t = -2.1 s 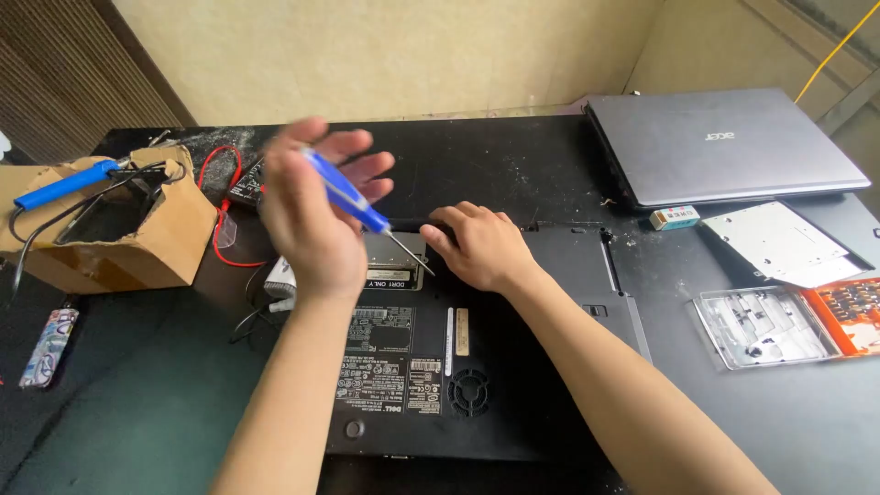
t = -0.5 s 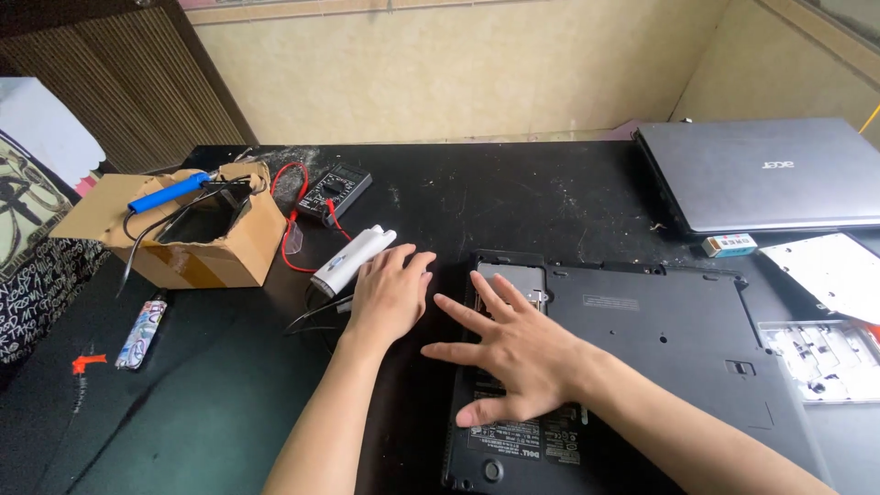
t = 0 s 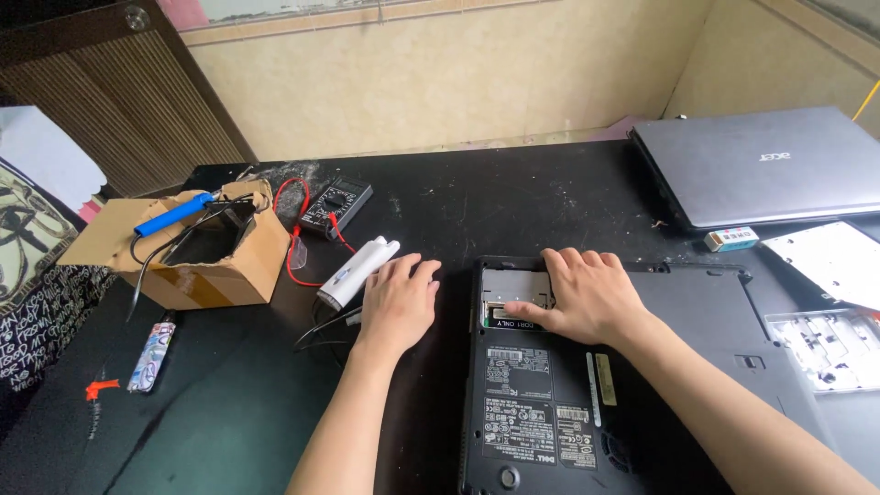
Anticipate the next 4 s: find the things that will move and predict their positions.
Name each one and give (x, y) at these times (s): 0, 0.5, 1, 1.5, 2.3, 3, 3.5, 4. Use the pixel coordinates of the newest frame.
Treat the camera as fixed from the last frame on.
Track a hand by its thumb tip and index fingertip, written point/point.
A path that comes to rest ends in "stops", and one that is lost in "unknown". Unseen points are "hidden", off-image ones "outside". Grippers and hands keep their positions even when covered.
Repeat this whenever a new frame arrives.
open cardboard box: (204, 253) (204, 253) (244, 277) (245, 290) (240, 298) (195, 309) stops
blue-handled soldering iron: (173, 214) (173, 214) (221, 246) (216, 246) (194, 227) (200, 238) (205, 248) (205, 248)
flat black rectangular laptop part: (209, 239) (233, 252) (261, 266) (282, 259) (271, 261) (235, 239) (216, 233) (347, 281)
colorful patterned lighter: (153, 355) (153, 355) (148, 382) (134, 392) stops
left hand: (435, 284)/(439, 266) (291, 235)/(249, 205) (318, 280)/(292, 313) (263, 298)/(271, 257) (280, 267)/(292, 224) (237, 221)/(244, 209) (214, 229)/(224, 204) (321, 264)/(315, 197)
right hand: (507, 303)/(546, 256) (491, 328)/(529, 274) (491, 328)/(529, 275) (491, 327)/(529, 275) (491, 332)/(529, 278) (496, 335)/(528, 279) (494, 337)/(527, 277) (494, 336)/(541, 297)

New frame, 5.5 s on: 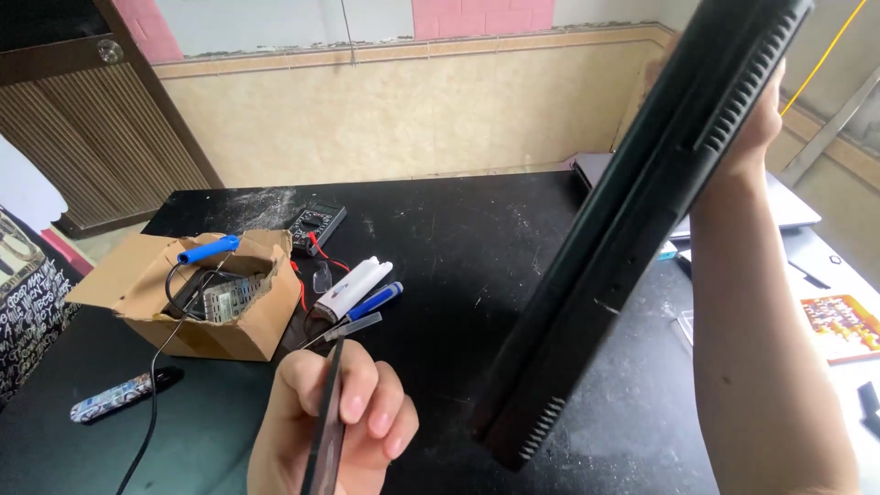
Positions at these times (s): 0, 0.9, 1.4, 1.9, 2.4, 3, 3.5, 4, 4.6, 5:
black Dell laptop: (639, 227) (541, 276) (509, 282) (504, 286) (496, 282) (501, 283) (507, 375) (536, 382) (534, 396) (535, 394)
flat black rectangular laptop part: (326, 419) (343, 385) (320, 417) (330, 386) (351, 351) hidden hidden hidden hidden hidden
vented black cover with sticker: (230, 298) (230, 298) (230, 298) (230, 298) (230, 298) (230, 298) (230, 298) (230, 298) (236, 298) (217, 256)
left hand: (331, 399)/(317, 424) (410, 375)/(304, 365) (364, 394)/(302, 397) (351, 387)/(326, 364) (378, 388)/(295, 334) (416, 343)/(369, 335) (369, 331)/(339, 304) (215, 273)/(229, 265) (216, 315)/(230, 289) (228, 259)/(207, 255)
right hand: (723, 86)/(690, 86) (541, 287)/(527, 188) (469, 306)/(473, 209) (436, 313)/(457, 224) (432, 309)/(457, 223) (424, 300)/(452, 209) (372, 282)/(427, 261) (423, 293)/(466, 299) (444, 314)/(466, 302) (468, 318)/(468, 296)

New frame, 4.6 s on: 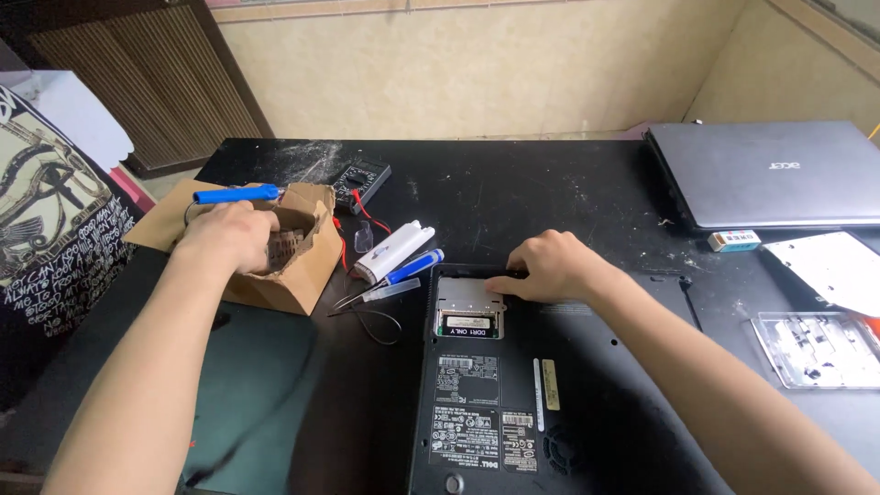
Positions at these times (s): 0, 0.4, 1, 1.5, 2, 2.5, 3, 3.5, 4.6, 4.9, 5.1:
vented black cover with sticker: (279, 249) (262, 207) (518, 271) (474, 249) (477, 269) (473, 286) (474, 286) (475, 289) (468, 277) (471, 288) (470, 288)
left hand: (259, 264)/(273, 239) (272, 210)/(251, 204) (484, 283)/(508, 296) (466, 261)/(456, 215) (473, 267)/(461, 234) (464, 287)/(457, 263) (466, 284)/(460, 261) (468, 286)/(463, 265) (450, 271)/(449, 241) (465, 304)/(464, 277) (470, 349)/(479, 288)
right hand: (487, 288)/(512, 276) (513, 294)/(513, 271) (559, 252)/(524, 229) (530, 240)/(525, 232) (511, 275)/(505, 253) (504, 294)/(501, 260) (504, 294)/(501, 263) (495, 308)/(501, 266) (501, 289)/(502, 266) (498, 314)/(499, 279) (502, 326)/(505, 292)

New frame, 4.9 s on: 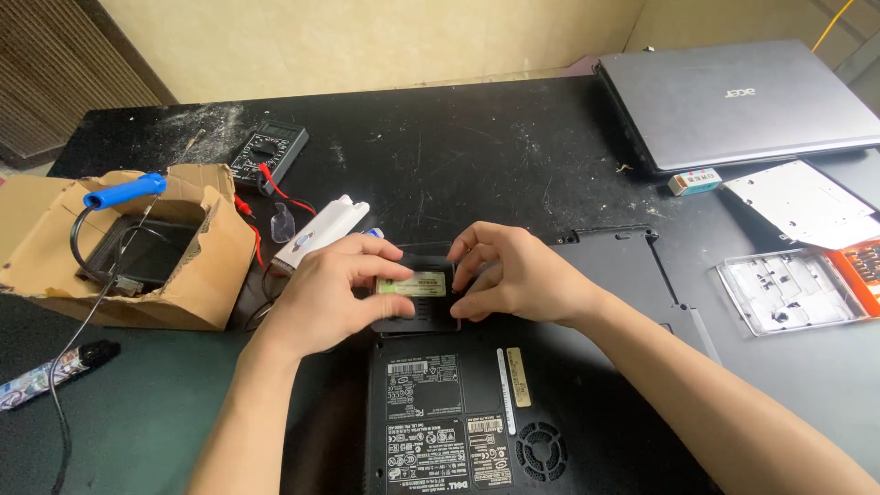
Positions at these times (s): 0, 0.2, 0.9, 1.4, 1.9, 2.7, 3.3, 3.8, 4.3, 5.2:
left hand: (410, 308)/(406, 273) (422, 365)/(426, 284) (410, 290)/(406, 251) (411, 360)/(411, 278) (413, 349)/(413, 279) (415, 344)/(417, 296) (405, 354)/(398, 252) (411, 352)/(408, 255) (394, 351)/(395, 259) (396, 303)/(395, 258)
right hand: (452, 319)/(449, 270) (459, 332)/(458, 286) (457, 286)/(453, 257) (446, 295)/(450, 271) (460, 314)/(455, 289) (463, 290)/(461, 286) (470, 294)/(460, 273) (459, 280)/(458, 246) (445, 282)/(448, 254) (459, 341)/(452, 255)

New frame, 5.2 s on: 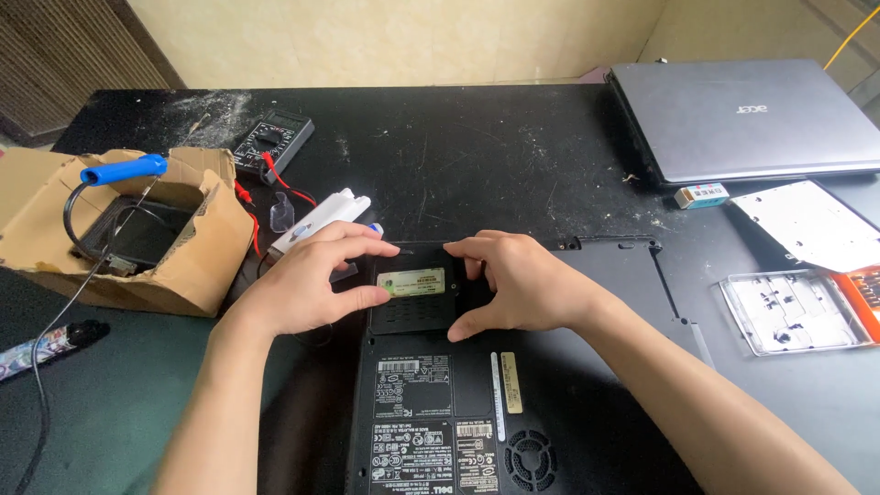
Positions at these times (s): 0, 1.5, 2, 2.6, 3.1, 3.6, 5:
left hand: (391, 298)/(394, 252) (400, 286)/(400, 247) (398, 274)/(401, 247) (393, 269)/(398, 249) (396, 277)/(398, 247) (399, 276)/(401, 252) (372, 284)/(383, 259)
right hand: (453, 341)/(452, 252) (448, 301)/(449, 253) (444, 299)/(445, 251) (437, 296)/(441, 253) (444, 296)/(445, 252) (449, 298)/(451, 259) (441, 274)/(445, 253)

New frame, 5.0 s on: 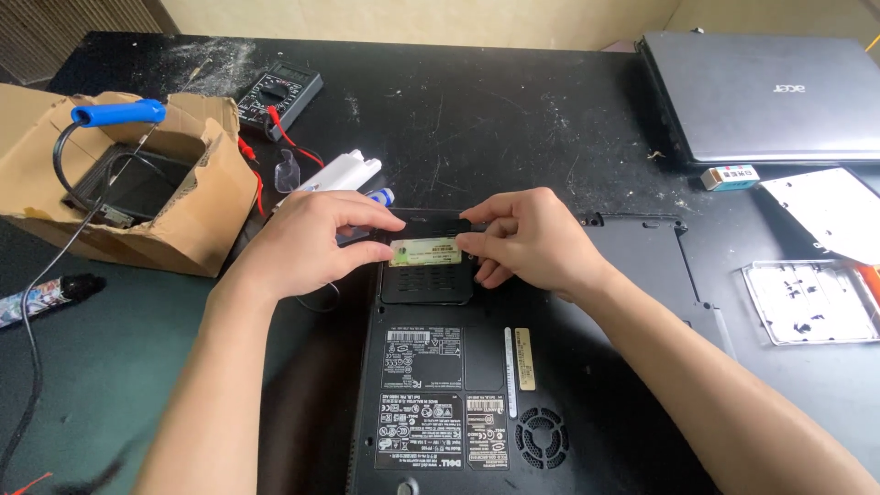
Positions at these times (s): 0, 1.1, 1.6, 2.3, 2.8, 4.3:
vented black cover with sticker: (426, 260) (426, 256) (426, 260) (411, 277) (419, 272) (425, 259)
left hand: (389, 248)/(402, 223) (402, 323)/(401, 217) (407, 286)/(404, 219) (424, 315)/(424, 219) (426, 342)/(435, 231) (419, 273)/(423, 223)
right hand: (464, 242)/(468, 220) (473, 301)/(469, 216) (464, 302)/(475, 223) (459, 295)/(456, 243) (448, 322)/(455, 225) (457, 313)/(467, 244)

